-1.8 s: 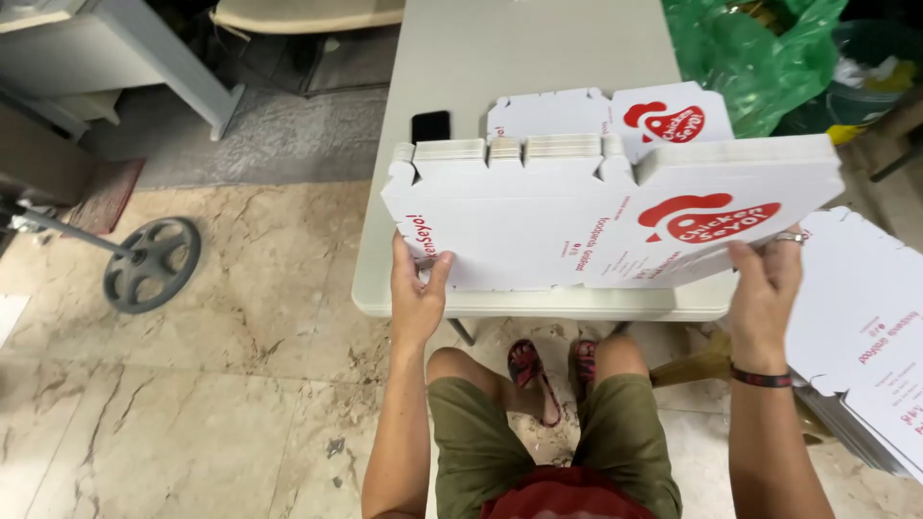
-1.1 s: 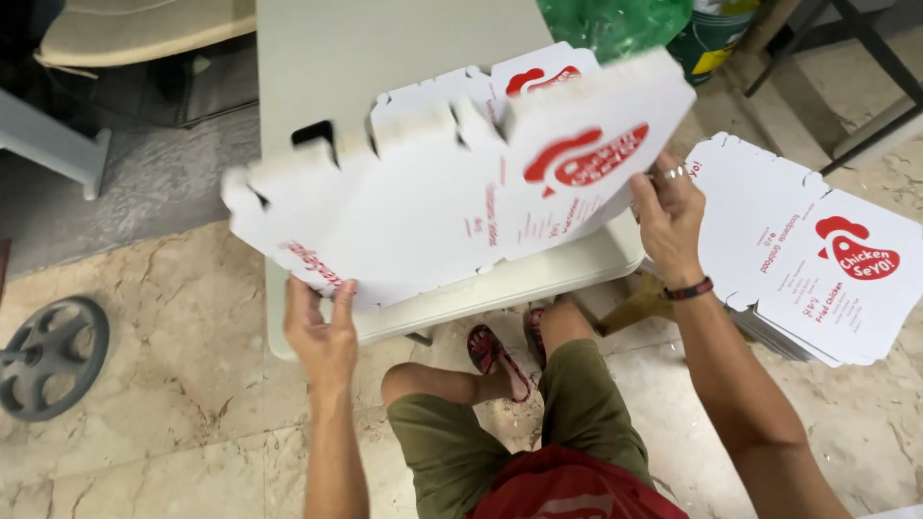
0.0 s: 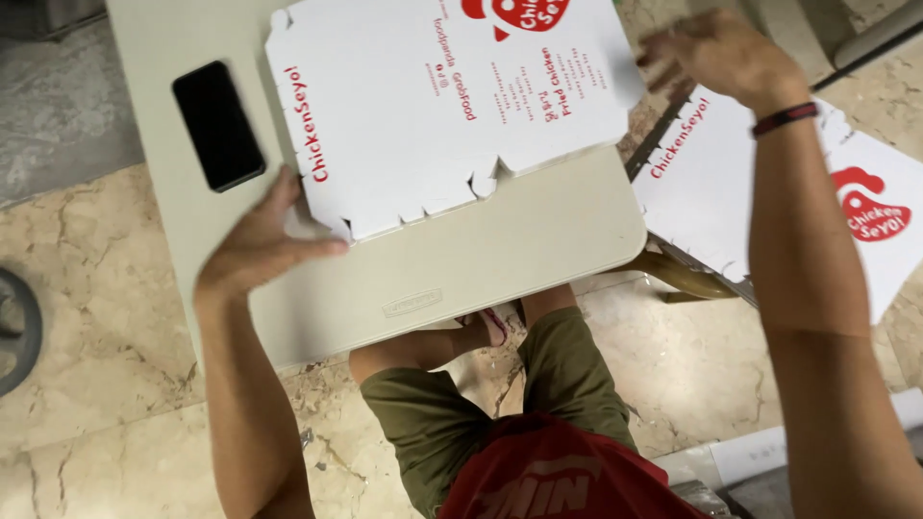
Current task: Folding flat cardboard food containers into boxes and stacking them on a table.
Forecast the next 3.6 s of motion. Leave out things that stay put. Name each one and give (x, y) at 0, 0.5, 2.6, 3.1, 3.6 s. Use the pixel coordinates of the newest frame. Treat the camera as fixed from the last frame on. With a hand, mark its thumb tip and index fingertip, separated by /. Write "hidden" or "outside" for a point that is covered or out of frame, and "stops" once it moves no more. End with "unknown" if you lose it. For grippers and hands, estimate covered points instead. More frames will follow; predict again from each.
left hand: (345, 250)/(313, 152) (370, 257)/(334, 266) (408, 95)/(364, 80) unknown
right hand: (652, 38)/(638, 52) (618, 156)/(664, 157) (624, 158)/(630, 152) (609, 150)/(629, 146) (626, 155)/(647, 145)

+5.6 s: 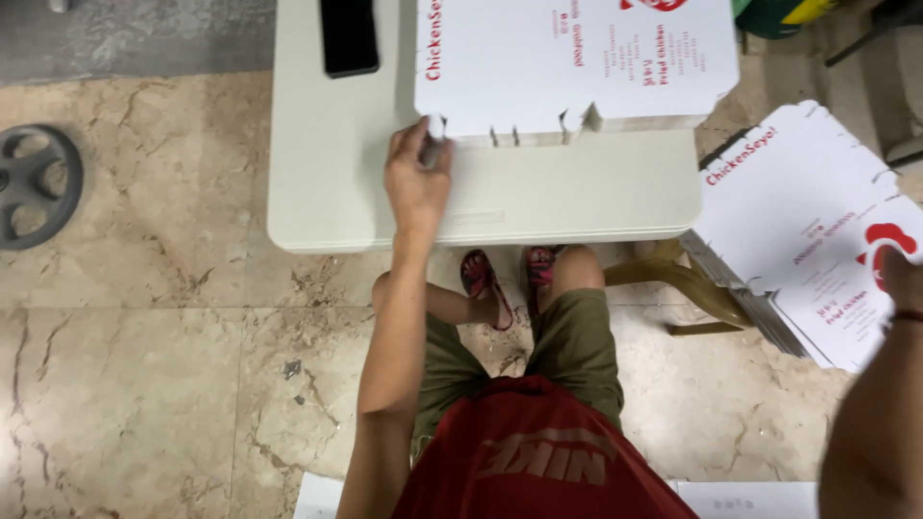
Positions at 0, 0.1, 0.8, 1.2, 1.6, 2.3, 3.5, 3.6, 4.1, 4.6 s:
bundle of flat white printed cardboard box blanks: (574, 36) (574, 36) (574, 42) (570, 44) (594, 30) (570, 42) (594, 36) (588, 37) (582, 45) (571, 47)
left hand: (451, 145)/(428, 117) (448, 143)/(428, 117) (447, 147)/(444, 140) (443, 142)/(432, 138) (472, 59)/(448, 26) outside (454, 141)/(425, 131) (454, 142)/(427, 142) (454, 144)/(425, 146) (451, 147)/(423, 149)
right hand: (877, 222)/(874, 232) (861, 200)/(859, 204) (743, 82)/(725, 86) (728, 86)/(720, 83) (725, 106)/(736, 86) (711, 103)/(733, 83) (724, 116)/(751, 102) (734, 108)/(746, 106) (721, 113)/(752, 106) (720, 111)/(739, 106)

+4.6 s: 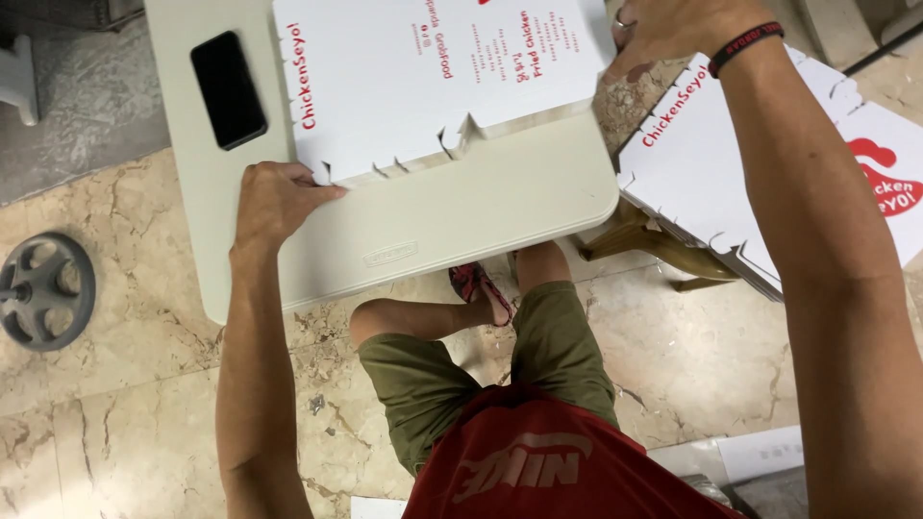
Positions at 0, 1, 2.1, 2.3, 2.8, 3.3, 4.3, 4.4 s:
bundle of flat white printed cardboard box blanks: (764, 173) (764, 173) (796, 168) (795, 171) (808, 167) (828, 214) (680, 342) (618, 401)
left hand: (344, 192)/(314, 203) (655, 199)/(618, 157) (657, 186)/(623, 154) (656, 186)/(621, 154) (651, 185)/(616, 153) (648, 206)/(607, 194) (595, 368)/(633, 306) (490, 395)/(542, 349)
right hand: (608, 82)/(630, 69) (863, 260)/(868, 285) (881, 236)/(919, 260) (892, 233)/(919, 255) outside outside unknown

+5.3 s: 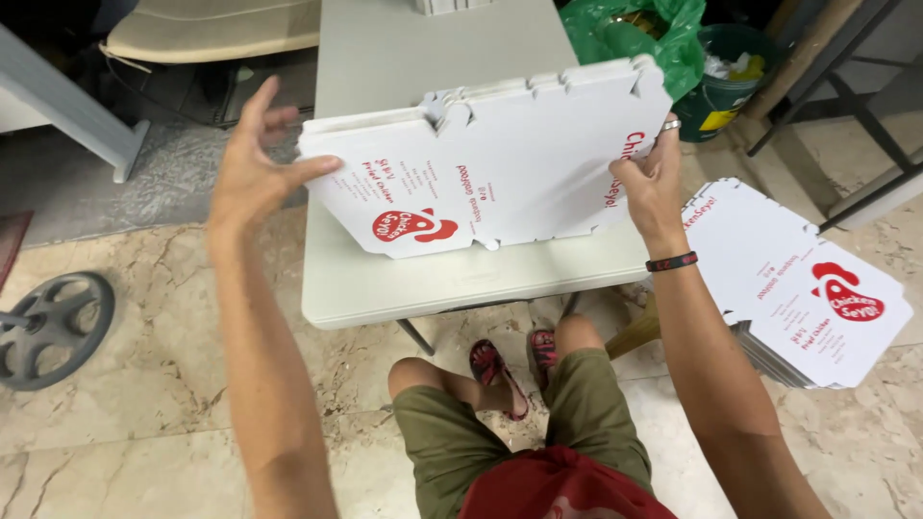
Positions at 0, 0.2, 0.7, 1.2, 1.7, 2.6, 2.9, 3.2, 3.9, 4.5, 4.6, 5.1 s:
bundle of flat white printed cardboard box blanks: (490, 166) (478, 168) (486, 167) (488, 161) (473, 155) (518, 258) (518, 407) (499, 425) (474, 431) (475, 448) (470, 457) (490, 440)
left hand: (345, 167)/(291, 84) (374, 183)/(345, 166) (344, 162)/(239, 97) (335, 169)/(297, 123) (366, 186)/(334, 162) (388, 307)/(373, 312) (432, 418)/(412, 439) (408, 424)/(403, 422) (373, 460)/(371, 438) (393, 395)/(373, 378) (436, 382)/(435, 375) (412, 369)/(422, 379)
right hand: (618, 160)/(639, 111) (614, 128)/(626, 100) (610, 123)/(628, 127) (604, 143)/(622, 124) (578, 131)/(601, 132) (628, 248)/(658, 273) (584, 377)/(617, 393) (556, 366)/(591, 355) (475, 351)/(511, 346) (453, 393)/(485, 368) (447, 400)/(472, 373) (364, 513)/(365, 486)

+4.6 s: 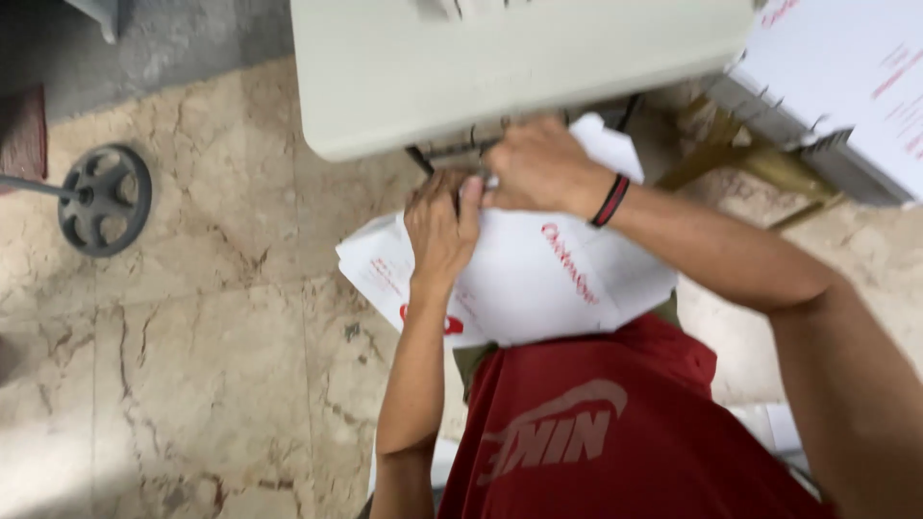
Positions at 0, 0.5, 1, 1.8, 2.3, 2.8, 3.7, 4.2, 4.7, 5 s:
bundle of flat white printed cardboard box blanks: (505, 259) (527, 237) (518, 276) (500, 271) (495, 278) (495, 298) (504, 283) (502, 283) stops
left hand: (464, 178)/(464, 177) (436, 165)/(450, 185) (450, 196)/(461, 194) (432, 197)/(437, 212) (393, 216)/(422, 241) (383, 243)/(412, 273) stops
right hand: (478, 202)/(506, 174) (394, 299)/(394, 277) (413, 255)/(406, 210) (442, 241)/(470, 221) (443, 270)/(471, 227) (579, 297)/(571, 287) (582, 266)/(549, 228) (572, 272)/(547, 235) (572, 265)/(540, 242) (562, 278)/(544, 238)

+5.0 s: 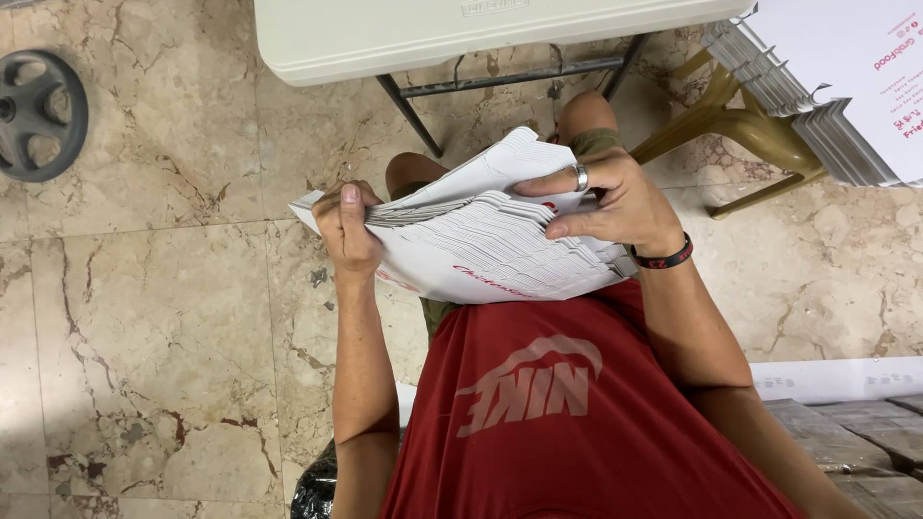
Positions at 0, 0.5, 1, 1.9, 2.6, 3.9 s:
right hand: (539, 237)/(524, 191) (539, 212)/(513, 190) (528, 235)/(515, 188) (523, 238)/(516, 166) (523, 179)/(495, 174) (515, 226)/(502, 176)

